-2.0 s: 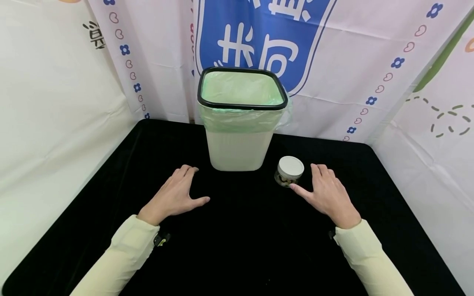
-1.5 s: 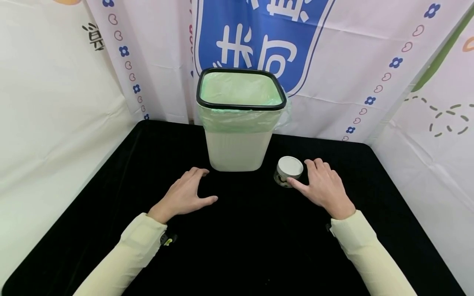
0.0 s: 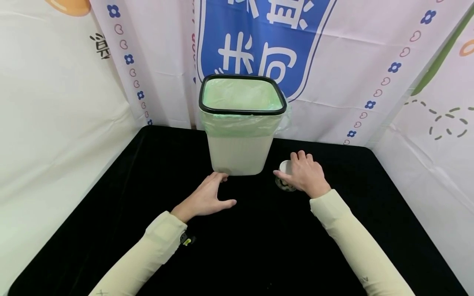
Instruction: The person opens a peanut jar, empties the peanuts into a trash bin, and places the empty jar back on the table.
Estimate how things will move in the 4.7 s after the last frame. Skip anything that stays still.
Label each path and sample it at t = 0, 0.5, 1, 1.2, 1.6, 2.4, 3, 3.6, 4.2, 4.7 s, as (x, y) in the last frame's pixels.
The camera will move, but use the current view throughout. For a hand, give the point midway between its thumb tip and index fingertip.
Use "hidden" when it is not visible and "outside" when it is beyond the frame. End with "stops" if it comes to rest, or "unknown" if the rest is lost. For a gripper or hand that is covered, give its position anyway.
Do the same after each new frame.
clear peanut jar: (287, 182) (287, 182) (286, 181) (285, 181) (284, 181) (272, 181) (262, 182) (257, 182) (254, 182) (253, 181)
white jar lid: (290, 170) (290, 170) (289, 170) (289, 170) (287, 169) (275, 167) (265, 168) (260, 169) (256, 170) (254, 168)
left hand: (225, 187) (230, 187) (234, 184) (235, 184) (240, 184) (248, 180) (256, 180) (259, 178) (258, 174) (256, 173)
right hand: (278, 165) (275, 166) (274, 166) (274, 167) (273, 167) (260, 166) (251, 168) (245, 169) (242, 169) (240, 168)

